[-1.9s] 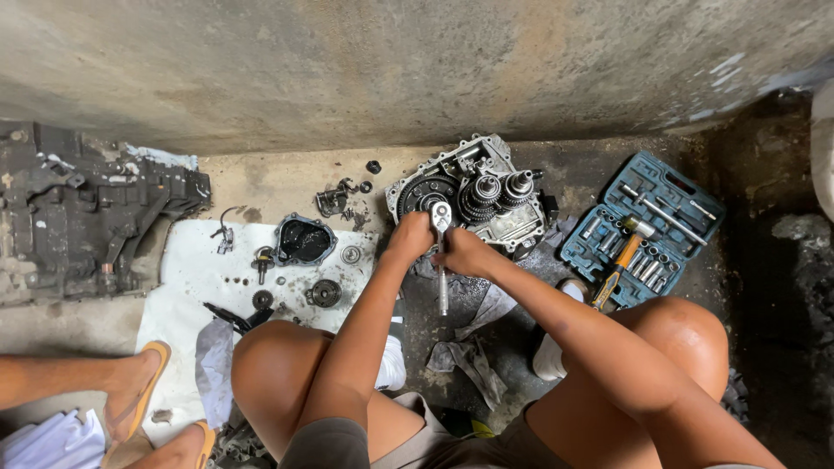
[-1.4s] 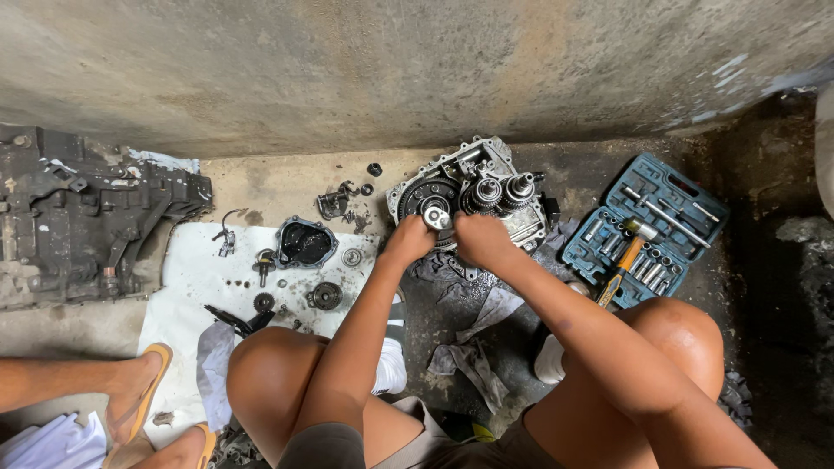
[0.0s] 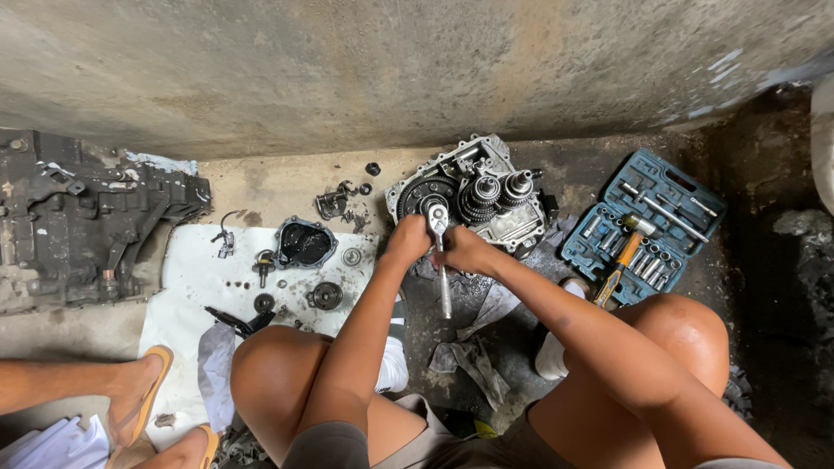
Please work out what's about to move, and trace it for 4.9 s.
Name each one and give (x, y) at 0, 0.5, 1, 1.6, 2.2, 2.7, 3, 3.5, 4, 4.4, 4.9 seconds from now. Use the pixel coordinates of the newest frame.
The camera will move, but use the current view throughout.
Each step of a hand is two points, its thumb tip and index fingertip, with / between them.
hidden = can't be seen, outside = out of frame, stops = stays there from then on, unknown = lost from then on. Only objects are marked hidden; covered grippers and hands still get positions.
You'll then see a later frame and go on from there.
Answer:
chrome ratchet wrench with socket extension: (439, 236) (451, 220) (454, 216) (450, 216) (444, 224) (439, 241) (452, 212) (464, 196) (552, 168) (604, 133) (584, 128)
left hand: (426, 228)/(427, 225) (434, 229)/(429, 230) (436, 231)/(432, 228) (432, 230)/(430, 226) (432, 228)/(431, 223) (433, 231)/(433, 231) (440, 222)/(435, 223) (454, 209)/(446, 208) (434, 236)/(429, 226) (438, 235)/(432, 232) (442, 231)/(427, 232)
right hand: (431, 258)/(437, 251) (463, 238)/(462, 235) (475, 220)/(462, 207) (473, 225)/(459, 210) (460, 250)/(452, 237) (424, 257)/(429, 254) (477, 221)/(462, 206) (478, 210)/(479, 199) (558, 185)/(565, 174) (603, 147)/(607, 140) (585, 142)/(590, 133)

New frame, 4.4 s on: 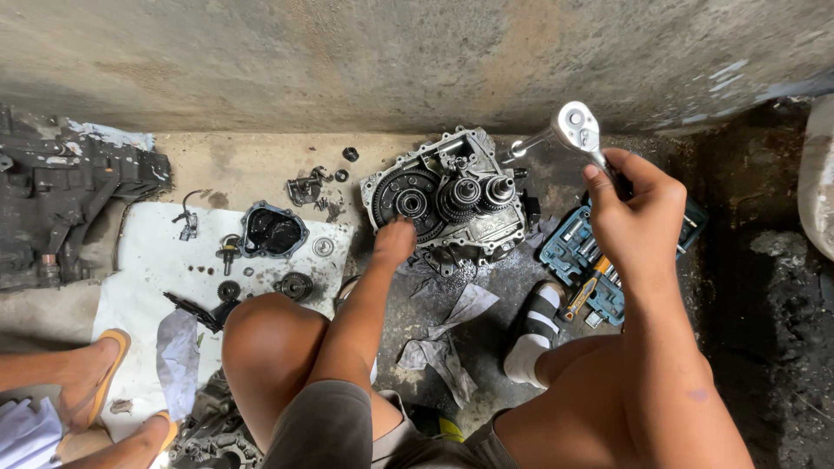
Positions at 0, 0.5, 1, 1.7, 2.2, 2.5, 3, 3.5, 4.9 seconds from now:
chrome ratchet wrench with socket extension: (593, 151) (572, 143) (612, 150) (643, 194) (643, 235) (627, 234) (651, 237) (654, 234) (419, 215)
small dark bolt: hidden hidden (407, 229) (424, 304) (428, 311) stops
left hand: (415, 231)/(409, 226) (420, 227)/(404, 226) (414, 228)/(408, 228) (438, 297)/(429, 297) (441, 302)/(435, 300) (417, 270)/(414, 271) (374, 198)/(371, 206) (374, 205)/(374, 218) (369, 197)/(363, 179)
right hand: (590, 167)/(596, 158) (572, 159)/(579, 148) (608, 163)/(610, 156) (639, 210)/(649, 195) (637, 247)/(650, 226) (626, 252)/(641, 231) (647, 251)/(657, 231) (649, 245)/(661, 229) (422, 225)/(427, 210)

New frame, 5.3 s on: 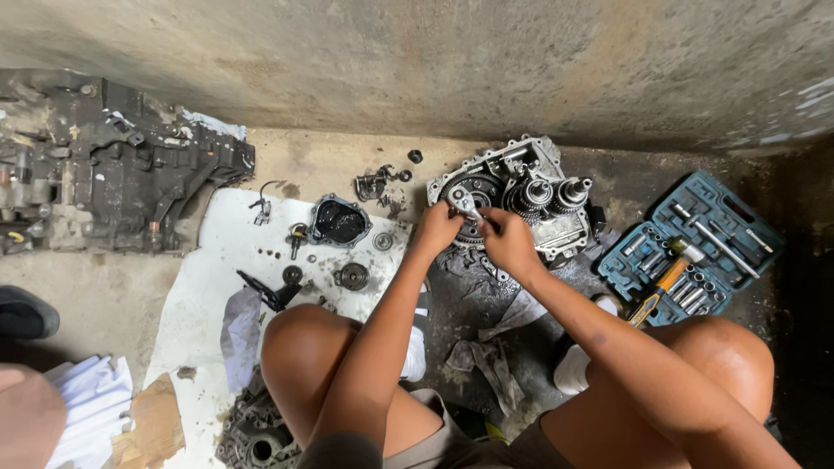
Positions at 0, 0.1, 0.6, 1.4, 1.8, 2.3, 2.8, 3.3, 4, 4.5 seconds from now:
chrome ratchet wrench with socket extension: (473, 214) (475, 215) (479, 219) (469, 220) (461, 224) (471, 215) (457, 219) (484, 203) (478, 204) (474, 223)
right hand: (480, 223)/(481, 213) (481, 225)/(481, 216) (478, 224)/(475, 219) (469, 248)/(460, 235) (452, 264)/(455, 257) (492, 257)/(493, 242) (458, 293)/(451, 286) (544, 218)/(549, 218) (543, 227)/(538, 203) (492, 276)/(508, 270)

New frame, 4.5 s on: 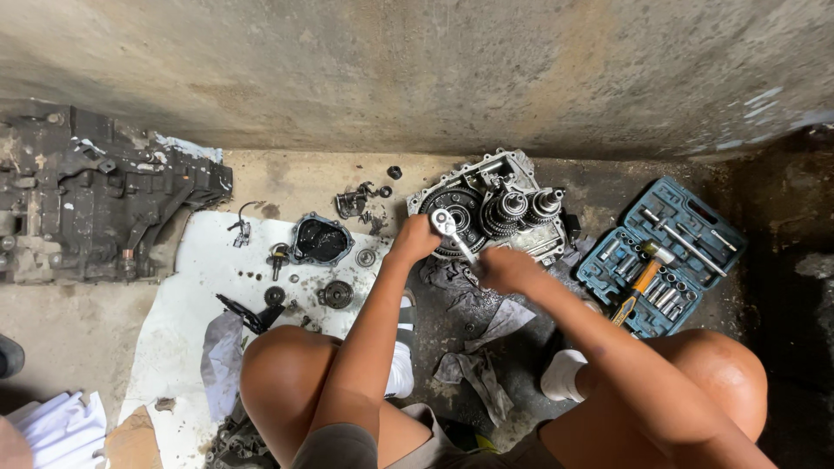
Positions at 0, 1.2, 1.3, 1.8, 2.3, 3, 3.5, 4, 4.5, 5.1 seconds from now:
chrome ratchet wrench with socket extension: (455, 236) (447, 231) (455, 221) (450, 232) (444, 236) (460, 226) (455, 224) (452, 222) (455, 224) (463, 221)
right hand: (475, 287)/(489, 280) (469, 284)/(488, 273) (497, 236)/(509, 223) (473, 275)/(491, 267) (447, 295)/(468, 293) (484, 249)/(496, 241) (481, 242)/(485, 240) (478, 245)/(486, 242) (479, 254)/(482, 249) (483, 229)/(493, 227)

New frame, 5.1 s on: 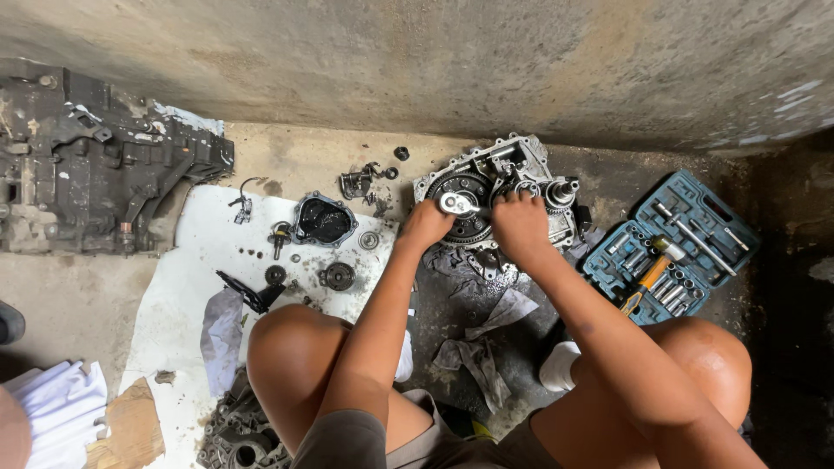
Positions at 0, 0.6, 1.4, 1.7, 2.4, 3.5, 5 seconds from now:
chrome ratchet wrench with socket extension: (472, 208) (473, 203) (450, 224) (472, 209) (459, 222) (470, 204) (447, 228)
right hand: (492, 218)/(502, 216) (501, 207)/(502, 201) (444, 263)/(454, 252) (498, 212)/(494, 203) (465, 253)/(472, 235) (498, 219)/(489, 209) (441, 259)/(439, 248)

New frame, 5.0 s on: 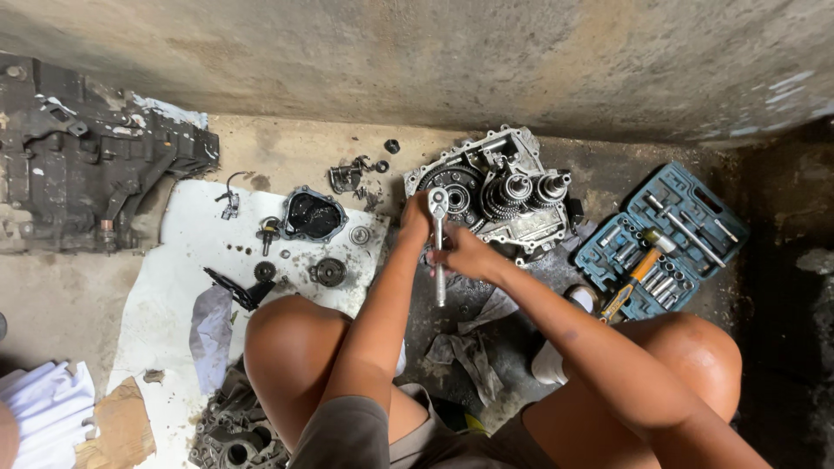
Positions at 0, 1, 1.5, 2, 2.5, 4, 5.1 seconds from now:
chrome ratchet wrench with socket extension: (438, 221) (458, 204) (466, 207) (451, 215) (444, 218) (439, 218) (459, 199)
left hand: (444, 203)/(440, 201) (446, 204)/(440, 199) (452, 213)/(445, 204) (445, 212)/(439, 203) (451, 205)/(443, 206) (438, 208)/(433, 220) (443, 208)/(437, 213)
right hand: (432, 254)/(430, 242) (486, 209)/(486, 199) (492, 224)/(482, 210) (464, 247)/(461, 238) (440, 259)/(448, 244) (443, 260)/(455, 258) (482, 195)/(481, 186)

